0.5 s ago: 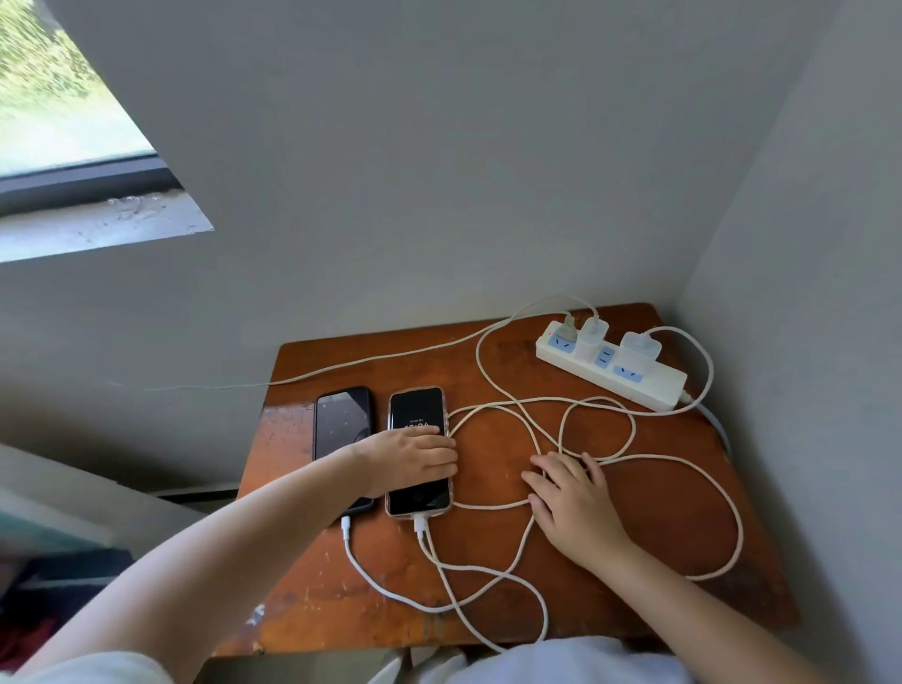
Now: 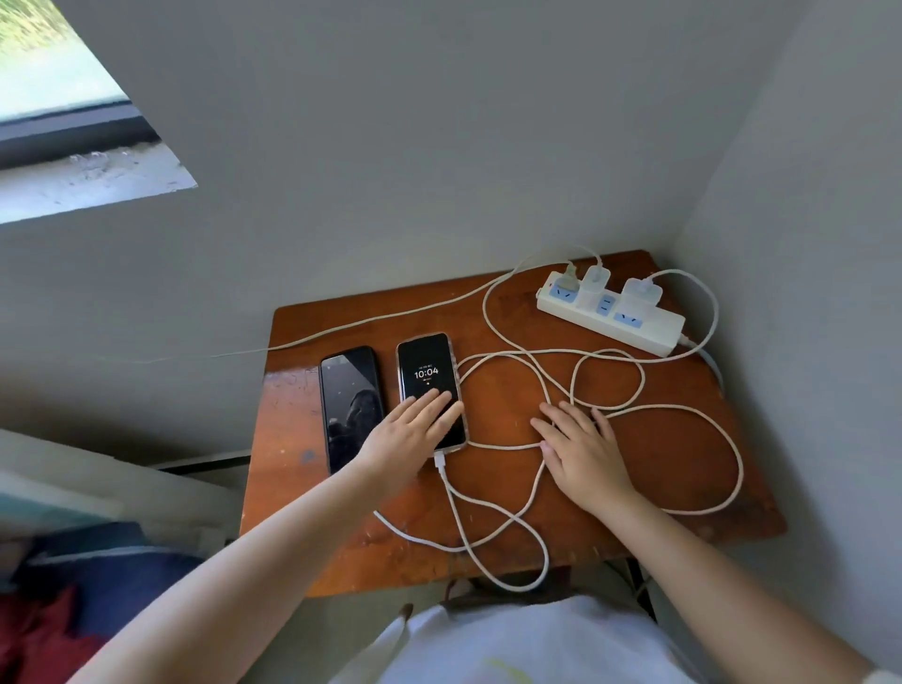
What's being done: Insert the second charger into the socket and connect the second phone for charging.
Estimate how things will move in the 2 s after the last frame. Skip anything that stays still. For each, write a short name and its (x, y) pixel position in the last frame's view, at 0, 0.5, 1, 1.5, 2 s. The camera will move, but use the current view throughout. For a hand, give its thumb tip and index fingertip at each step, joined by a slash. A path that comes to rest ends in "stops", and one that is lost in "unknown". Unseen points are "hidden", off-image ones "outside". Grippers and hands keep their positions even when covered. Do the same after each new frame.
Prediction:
left hand: (421, 437)/(460, 392) (429, 498)/(415, 455) stops

